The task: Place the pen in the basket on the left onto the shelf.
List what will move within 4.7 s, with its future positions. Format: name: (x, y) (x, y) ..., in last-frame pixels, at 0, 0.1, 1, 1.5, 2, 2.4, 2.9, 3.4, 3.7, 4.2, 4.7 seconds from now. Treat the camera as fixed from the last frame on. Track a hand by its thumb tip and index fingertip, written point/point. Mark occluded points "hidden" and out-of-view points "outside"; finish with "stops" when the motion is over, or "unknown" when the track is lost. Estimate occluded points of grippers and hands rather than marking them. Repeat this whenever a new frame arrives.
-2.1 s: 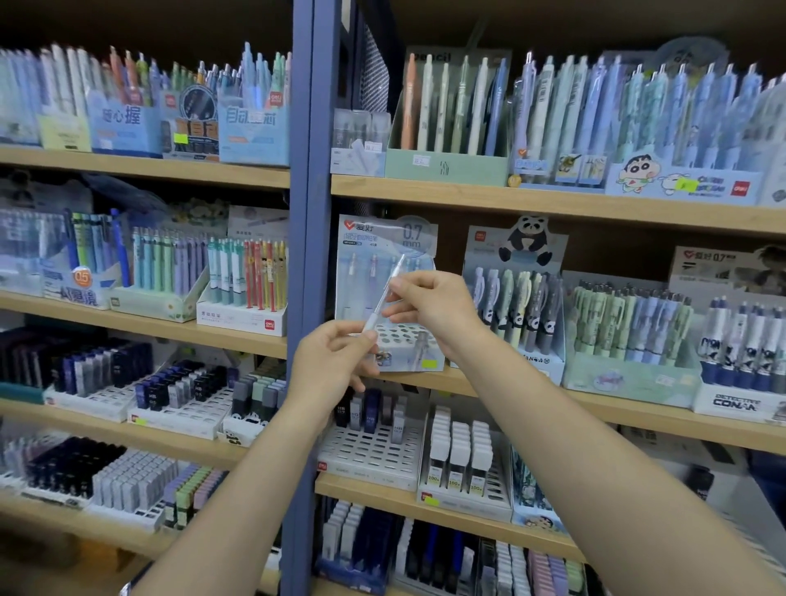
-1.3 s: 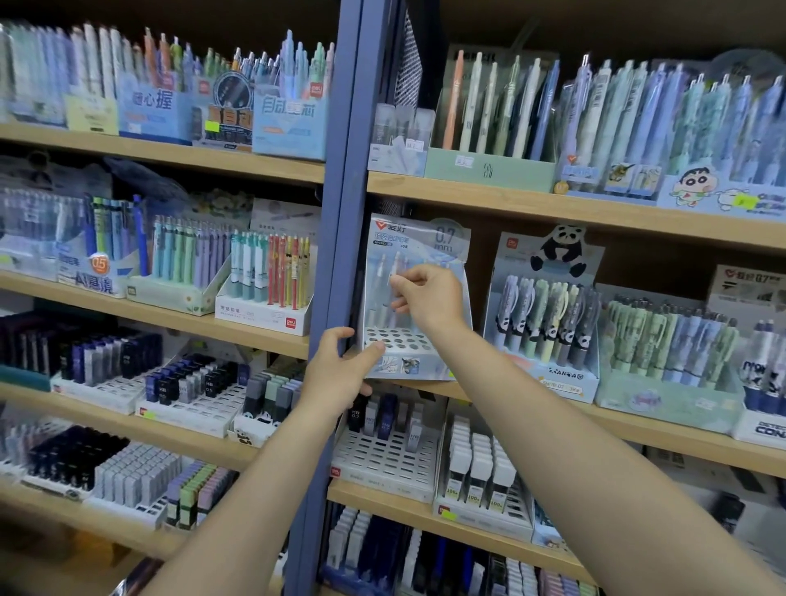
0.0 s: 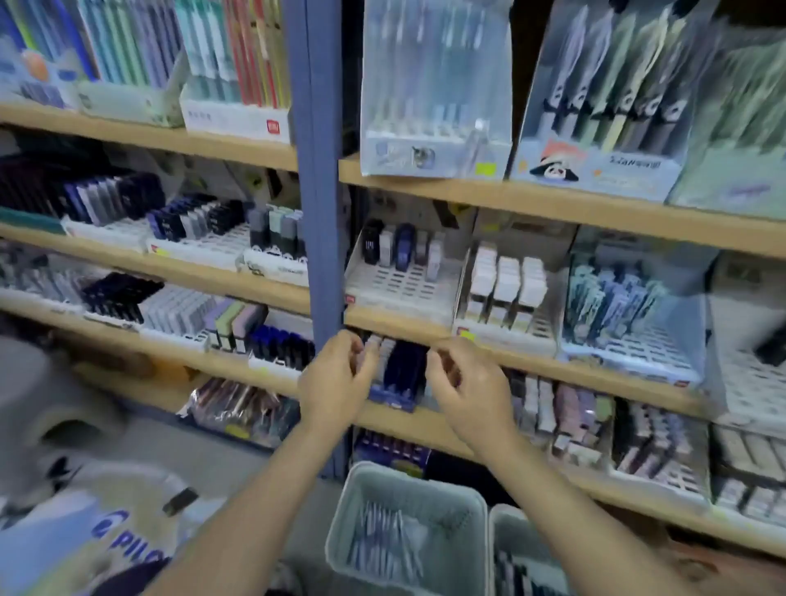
bunch of pastel translucent pens: (395, 544) (395, 544) (395, 544) (389, 541) (387, 539) (388, 534) (404, 502) (448, 356) (491, 185) (416, 84) (317, 108)
light blue translucent pen: hidden hidden hidden hidden hidden hidden hidden hidden hidden (600, 2) (487, 65)
left hand: (371, 343)/(359, 359) (369, 403)/(359, 404) (368, 535)/(339, 487) (368, 535)/(339, 487) (368, 535)/(339, 487) (369, 535)/(339, 486) (393, 504)/(357, 476) (470, 414)/(466, 413) (552, 242)/(552, 261) (532, 101)/(535, 128) (364, 114)/(377, 141)
right hand: (433, 353)/(429, 359) (424, 427)/(430, 438) (372, 531)/(392, 539) (374, 527)/(396, 533) (372, 520)/(393, 536) (371, 520)/(379, 527) (391, 492)/(386, 492) (428, 363)/(442, 378) (538, 190)/(567, 239) outside/(551, 13) (495, 27)/(465, 62)

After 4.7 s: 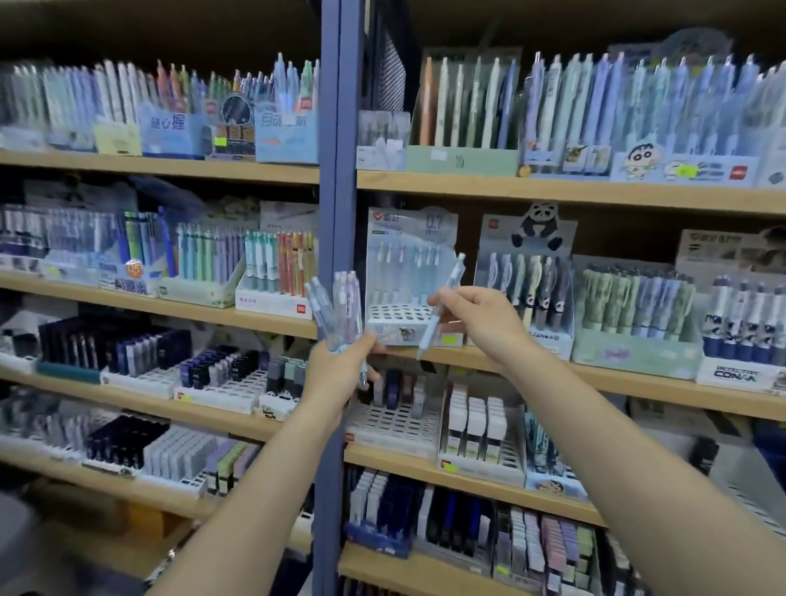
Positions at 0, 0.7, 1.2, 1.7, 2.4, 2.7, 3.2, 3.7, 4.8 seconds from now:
bunch of pastel translucent pens: (341, 322) (356, 296) (372, 304) (379, 304) (395, 304) (388, 308) (383, 310) (372, 314) (388, 309)
light blue translucent pen: (441, 306) (456, 278) (444, 273) (434, 279) hidden hidden hidden hidden hidden
light blue translucent pen: hidden hidden hidden hidden (425, 290) (438, 295) (455, 274) (439, 267) hidden
left hand: (371, 328)/(378, 341) (381, 311)/(371, 324) (393, 317)/(392, 321) (407, 317)/(403, 327) (433, 311)/(437, 320) (423, 316)/(424, 323) (411, 329)/(402, 341) (401, 322)/(405, 336) (420, 331)/(432, 332)
right hand: (443, 289)/(429, 304) (458, 260)/(445, 269) (451, 263)/(444, 265) (437, 269)/(440, 278) (430, 272)/(426, 284) (457, 272)/(449, 281) (472, 255)/(467, 256) (457, 245)/(450, 248) (426, 279)/(425, 297)

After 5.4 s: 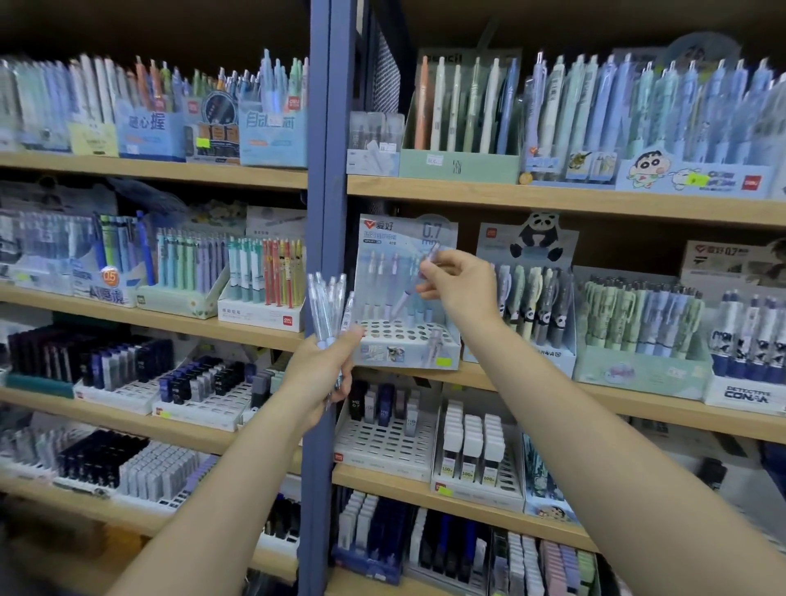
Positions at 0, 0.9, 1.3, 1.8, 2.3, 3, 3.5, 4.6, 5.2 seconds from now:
bunch of pastel translucent pens: (329, 322) (341, 329) (343, 330) (345, 330) (333, 311) (360, 317) (334, 321) (348, 314) (383, 313)
lilac translucent pen: hidden hidden hidden hidden (349, 312) (407, 312) (410, 282) hidden hidden
left hand: (362, 324)/(350, 351) (370, 336)/(358, 349) (372, 338)/(362, 350) (370, 338)/(361, 350) (361, 326)/(354, 341) (390, 324)/(399, 342) (370, 326)/(353, 341) (374, 327)/(361, 342) (408, 329)/(413, 344)
right hand: (425, 264)/(421, 265) (423, 267)/(424, 261) (415, 266)/(416, 250) (389, 280)/(408, 253) (409, 276)/(398, 288) (421, 280)/(420, 270) (420, 250)/(432, 238) (403, 268)/(400, 279) (441, 288)/(435, 299)

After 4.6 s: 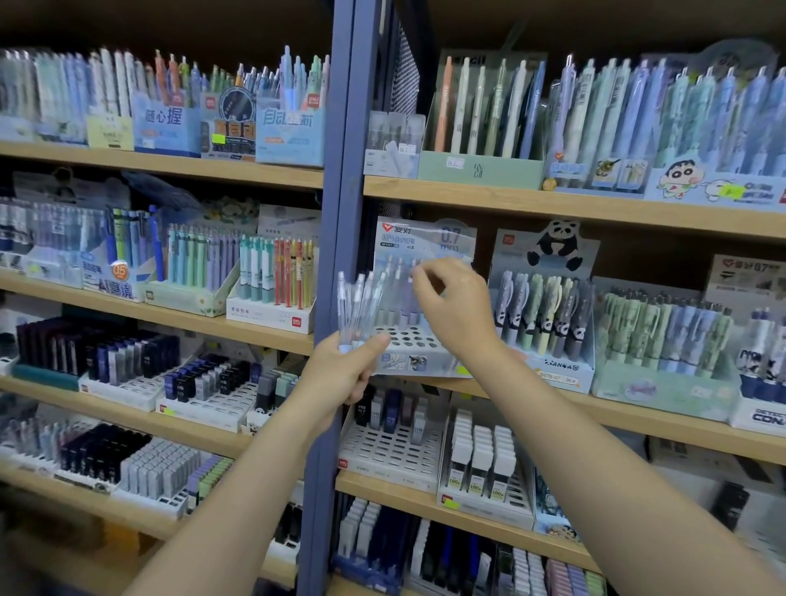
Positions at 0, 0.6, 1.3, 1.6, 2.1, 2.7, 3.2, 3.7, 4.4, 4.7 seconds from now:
bunch of pastel translucent pens: (360, 317) (396, 317) (398, 325) (394, 324) (388, 322) (395, 321) (339, 326) (345, 326) (357, 317) (364, 317)
light blue translucent pen: hidden (447, 311) (474, 293) (464, 292) hidden hidden hidden hidden hidden hidden
white translucent pen: hidden hidden hidden hidden hidden (441, 309) (399, 286) (386, 286) hidden hidden
left hand: (386, 331)/(372, 346) (421, 335)/(426, 350) (416, 333)/(419, 341) (406, 330)/(415, 342) (403, 328)/(415, 330) (416, 339)/(422, 354) (361, 341)/(366, 359) (349, 335)/(364, 352) (360, 327)/(380, 333) (382, 332)/(385, 332)
right hand: (417, 271)/(414, 282) (457, 293)/(450, 304) (492, 269)/(496, 250) (477, 268)/(483, 243) (459, 269)/(458, 253) (454, 286)/(442, 287) (419, 262)/(412, 266) (395, 267)/(391, 249) (402, 281)/(388, 242) (373, 292)/(385, 313)

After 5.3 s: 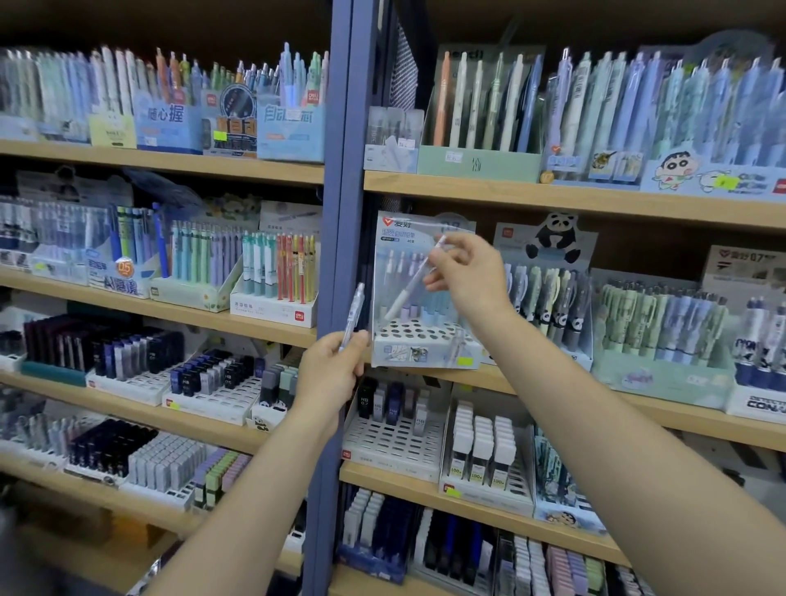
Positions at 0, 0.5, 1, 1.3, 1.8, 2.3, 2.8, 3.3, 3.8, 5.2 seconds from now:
periwinkle blue translucent pen: (352, 317) (363, 319) (364, 307) (380, 309) (425, 284) (476, 286) (470, 283) (458, 292) (450, 294) hidden
light blue 0.7 mm pen display box: (426, 290) (426, 290) (426, 290) (426, 290) (426, 291) (416, 292) (410, 292) (410, 292) (409, 292) (418, 293)
left hand: (362, 328)/(368, 349) (380, 324)/(370, 341) (361, 313)/(370, 327) (381, 309)/(383, 305) (391, 329)/(368, 324) (373, 331)/(359, 330) (392, 334)/(366, 325) (391, 336)/(369, 326) (390, 337)/(364, 325) (380, 459)/(370, 443)
right hand: (435, 253)/(434, 242) (411, 249)/(414, 234) (415, 261)/(409, 244) (379, 278)/(390, 300) (440, 248)/(437, 244) (497, 251)/(483, 252) (486, 263)/(494, 240) (467, 270)/(473, 255) (445, 278)/(455, 248) (458, 465)/(465, 432)

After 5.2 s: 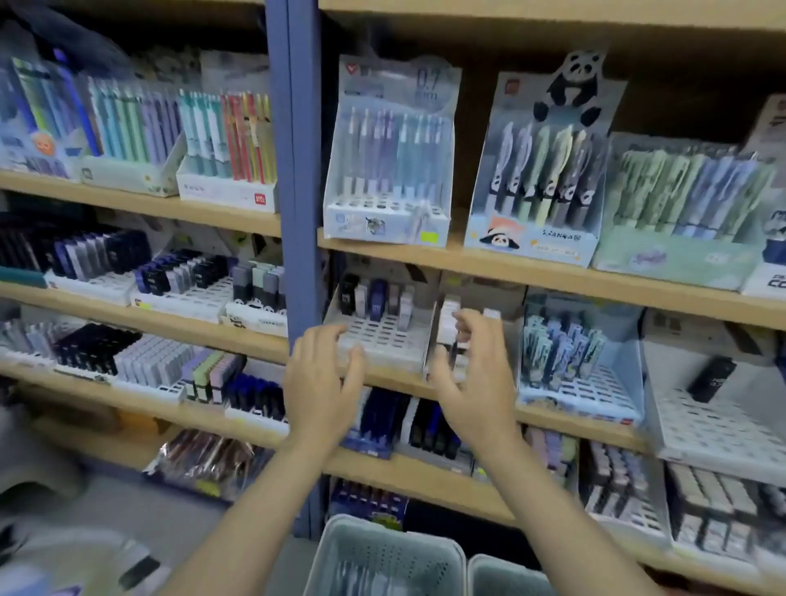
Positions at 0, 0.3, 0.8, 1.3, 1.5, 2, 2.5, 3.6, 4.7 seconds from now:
bunch of lilac translucent pens: hidden outside outside outside outside outside (375, 590) (489, 296) (326, 199)
left hand: (354, 341)/(346, 326) (362, 542)/(345, 507) outside/(313, 557) outside/(312, 557) outside/(312, 556) outside/(313, 553) outside/(314, 552) (547, 349)/(523, 371) (370, 218)/(375, 232)
right hand: (438, 344)/(449, 311) (405, 539)/(422, 533) (360, 578)/outside (335, 577)/outside (333, 584)/outside (340, 588)/(347, 595) (362, 581)/(360, 585) (519, 293)/(531, 314) (496, 163)/(472, 190)

